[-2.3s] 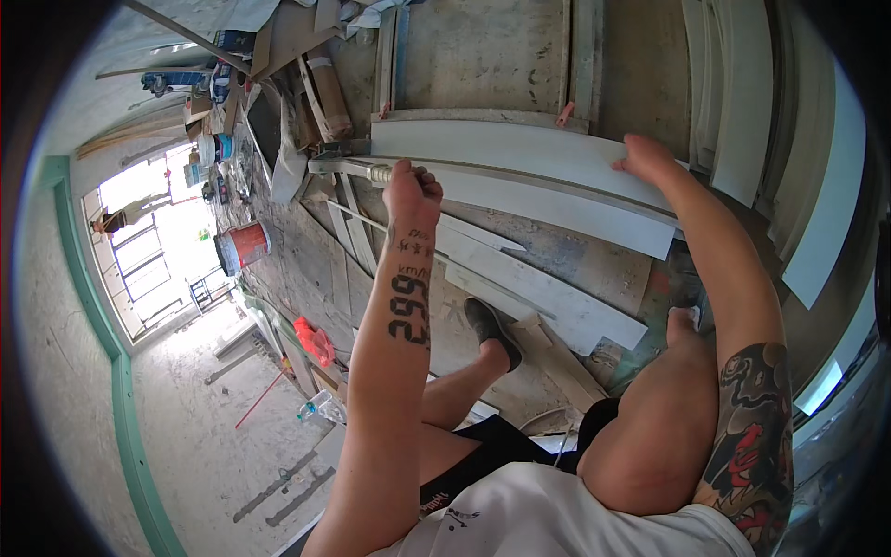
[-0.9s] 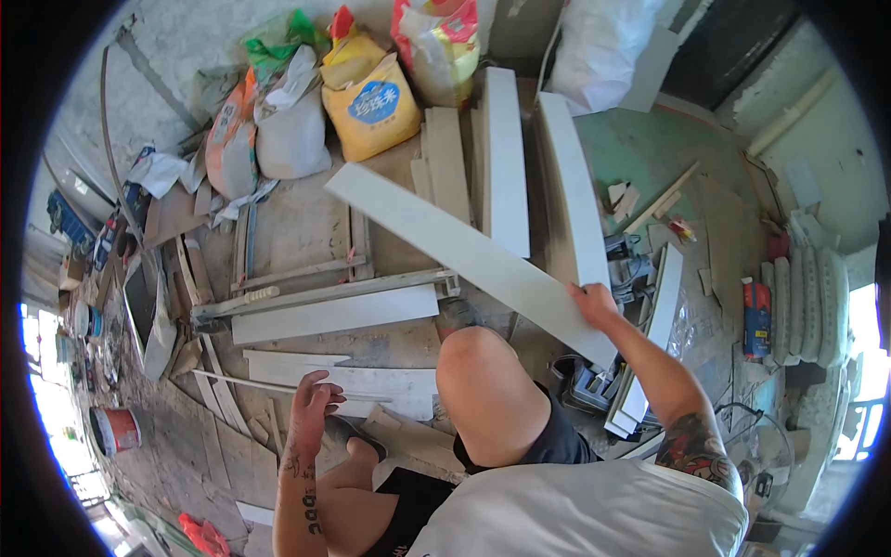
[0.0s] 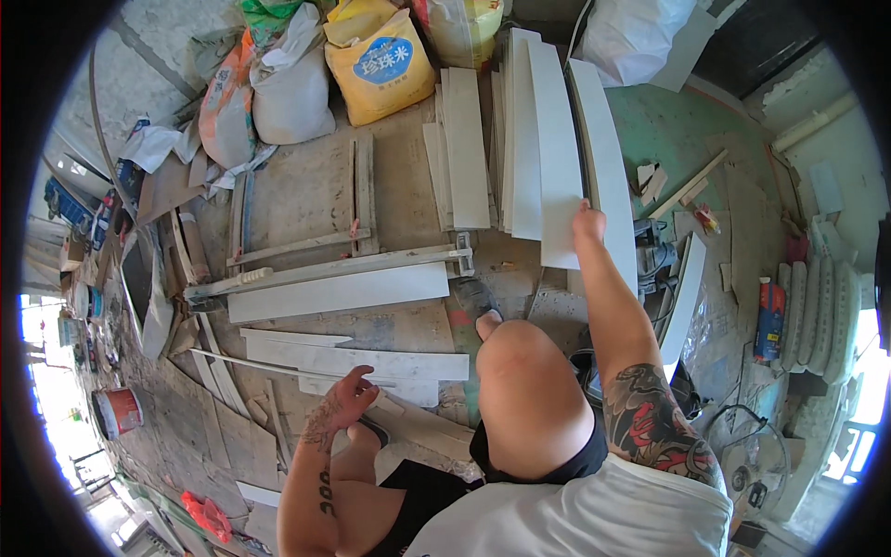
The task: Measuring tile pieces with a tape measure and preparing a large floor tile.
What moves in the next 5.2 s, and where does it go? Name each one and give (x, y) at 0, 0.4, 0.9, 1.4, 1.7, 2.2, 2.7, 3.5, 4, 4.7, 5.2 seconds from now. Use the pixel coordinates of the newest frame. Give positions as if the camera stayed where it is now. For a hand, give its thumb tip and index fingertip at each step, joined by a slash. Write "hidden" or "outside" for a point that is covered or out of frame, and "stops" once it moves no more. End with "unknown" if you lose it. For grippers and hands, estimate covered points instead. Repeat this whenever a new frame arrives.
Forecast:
white tile strip: (557, 146) (540, 130) (538, 136) (526, 136) (514, 130) (517, 133) (521, 144) stops
white tile strip: (337, 292) (337, 292) (337, 292) (337, 292) (337, 292) (337, 292) (337, 292) (337, 292) (337, 292) (322, 292) (314, 299)
left hand: (374, 391)/(368, 371) (375, 392)/(369, 372) (374, 393)/(370, 376) (373, 387)/(371, 368) (368, 396)/(369, 373) (367, 404)/(370, 381) (363, 405)/(366, 384) (369, 398)/(369, 379) (357, 393)/(351, 371) (335, 450)/(327, 417) (332, 449)/(323, 412)
right hand: (583, 197)/(578, 218) (566, 171)/(561, 187) (567, 178)/(566, 194) (552, 171)/(580, 161) (523, 182)/(562, 165) (526, 184)/(564, 167) (602, 223)/(635, 211) (603, 239)/(637, 227) (584, 194)/(585, 174) (419, 301)/(404, 265) (417, 305)/(402, 265)

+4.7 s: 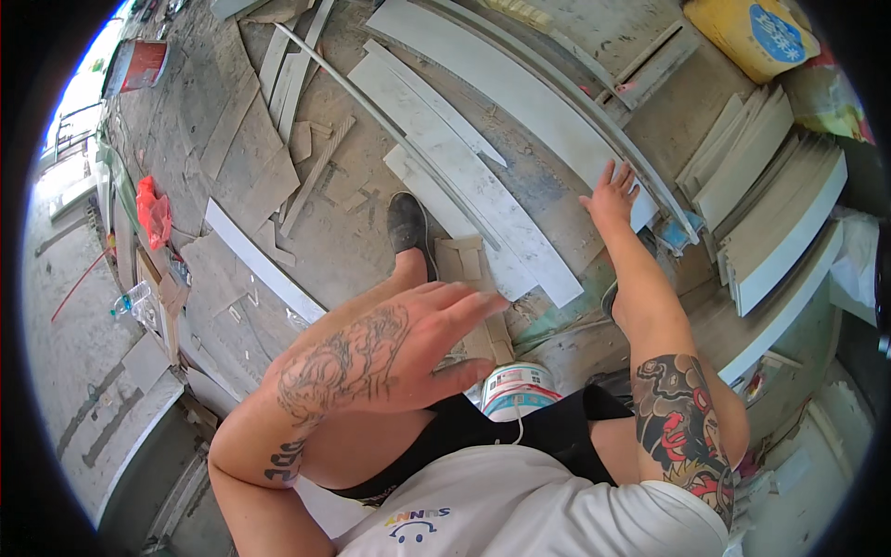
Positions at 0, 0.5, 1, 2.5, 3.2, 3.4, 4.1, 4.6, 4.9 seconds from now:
white tile strip: (526, 95) (518, 94) (493, 112) (343, 254) (314, 334) (305, 318) (288, 297) (277, 332) (283, 354)
metal measuring tape strip: (394, 132) (394, 132) (394, 132) (394, 132) (394, 132) (394, 132) (394, 131) (374, 153) (348, 198)
left hand: (476, 365)/(492, 300) (486, 373)/(509, 302) (504, 179)/(496, 189) (313, 255)/(337, 252) (336, 418)/(356, 392) (308, 427)/(327, 400) (267, 478)/(285, 441) (264, 465)/(286, 425) (277, 445)/(291, 419)
right hand: (588, 198)/(615, 161) (589, 203)/(619, 162) (556, 231)/(593, 181) (360, 320)/(381, 309) (398, 304)/(410, 307) (485, 241)/(497, 234) (482, 223)/(482, 221) (455, 226)/(458, 226) (428, 296)/(432, 298)

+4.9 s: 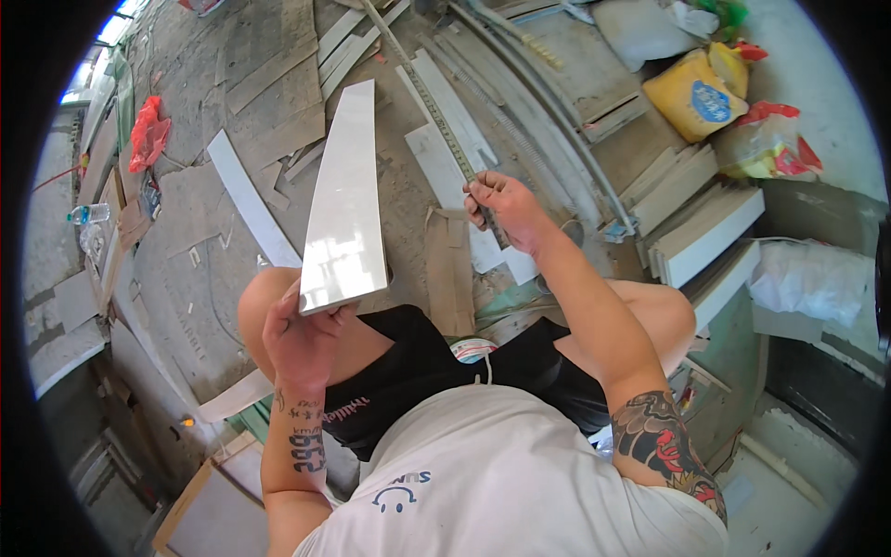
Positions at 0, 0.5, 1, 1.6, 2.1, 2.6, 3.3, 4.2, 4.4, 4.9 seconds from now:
white tile strip: (347, 192) (357, 209) (383, 218) (391, 220) (388, 226) (389, 233) (396, 244) stops
metal measuring tape strip: (433, 111) (587, 139) (563, 233) (572, 262) (559, 260) (539, 280) stops
left hand: (286, 295)/(319, 265) (326, 290)/(351, 276) (395, 304)/(422, 287) (413, 314)/(435, 301) (394, 313)/(434, 309) (390, 322)/(418, 310) (382, 326)/(412, 310) stops
right hand: (471, 184)/(468, 193) (566, 225)/(557, 217) (480, 259)/(481, 263) (457, 296)/(461, 283) (507, 257)/(501, 270) (491, 277)/(488, 286) (469, 296)/(471, 304) stops

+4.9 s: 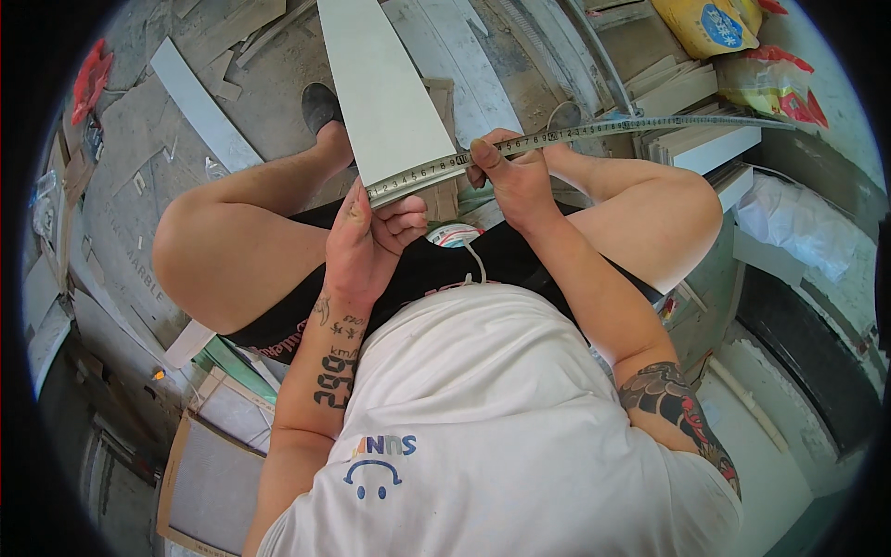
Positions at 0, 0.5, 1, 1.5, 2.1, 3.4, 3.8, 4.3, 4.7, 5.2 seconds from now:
white tile strip: (383, 84) (385, 80) (364, 59) (363, 59) (413, 49) hidden outside (426, 18) (409, 44) (398, 67)
metal measuring tape strip: (578, 131) (582, 129) (588, 47) outside outside hidden hidden outside outside (534, 60)
left hand: (355, 189)/(392, 171) (356, 185)/(394, 166) (367, 187)/(395, 160) (393, 186)/(408, 171) (434, 180)/(439, 171) unknown
right hand: (477, 145)/(477, 160) (477, 140)/(479, 158) (525, 84)/(509, 72) (406, 70)/(405, 81) (446, 51)/(468, 66) unknown

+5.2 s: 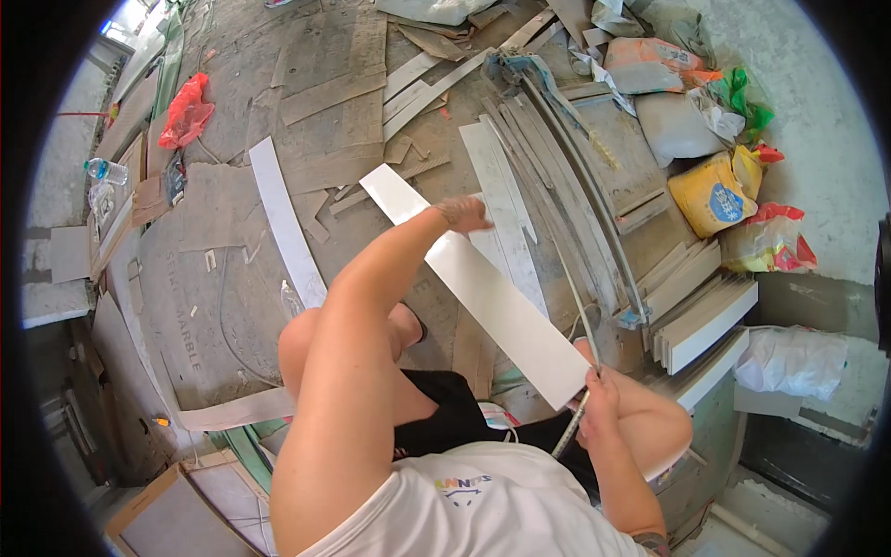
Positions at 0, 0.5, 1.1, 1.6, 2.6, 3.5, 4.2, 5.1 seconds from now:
white tile strip: (469, 276) (460, 310) (418, 352) (417, 361) (432, 365) (434, 371) stops
metal measuring tape strip: (571, 285) (567, 308) (571, 410) (585, 360) (575, 383) (574, 392) stops
left hand: (492, 234)/(476, 228) (431, 382)/(457, 385) (403, 413)/(437, 392) (417, 428)/(450, 409) (415, 440)/(459, 419) (412, 443)/(452, 437) stops
right hand: (592, 372)/(584, 362) (569, 352)/(546, 350) (596, 447)/(573, 447) (561, 377)/(555, 381) (530, 399)/(525, 401) (534, 406)/(528, 407) stops

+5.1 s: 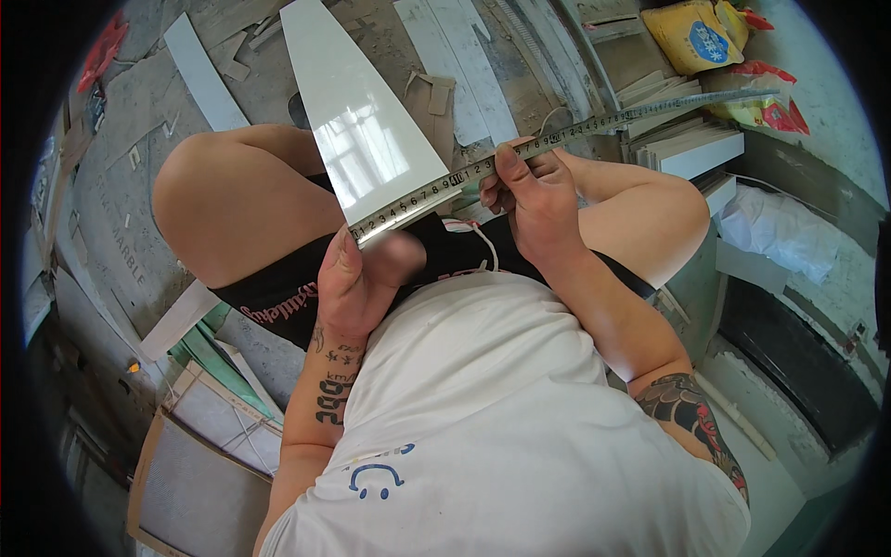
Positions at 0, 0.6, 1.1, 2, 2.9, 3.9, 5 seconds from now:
white tile strip: (354, 111) (355, 114) (356, 107) (352, 82) (400, 51) outside (732, 251)
metal measuring tape strip: (561, 136) (562, 138) (563, 134) outside outside stops
left hand: (336, 236)/(389, 213) (339, 234)/(391, 211) (339, 233)/(390, 207) (378, 199)/(398, 189) (501, 174)/(502, 179) (522, 209)/(528, 211) (464, 173)/(462, 178)
right hand: (505, 149)/(495, 168) (507, 152)/(498, 164) (509, 151)/(499, 158) (431, 9)/(443, 10) (400, 69)/(429, 65) (635, 76)/(638, 28) (683, 282)/(688, 295)

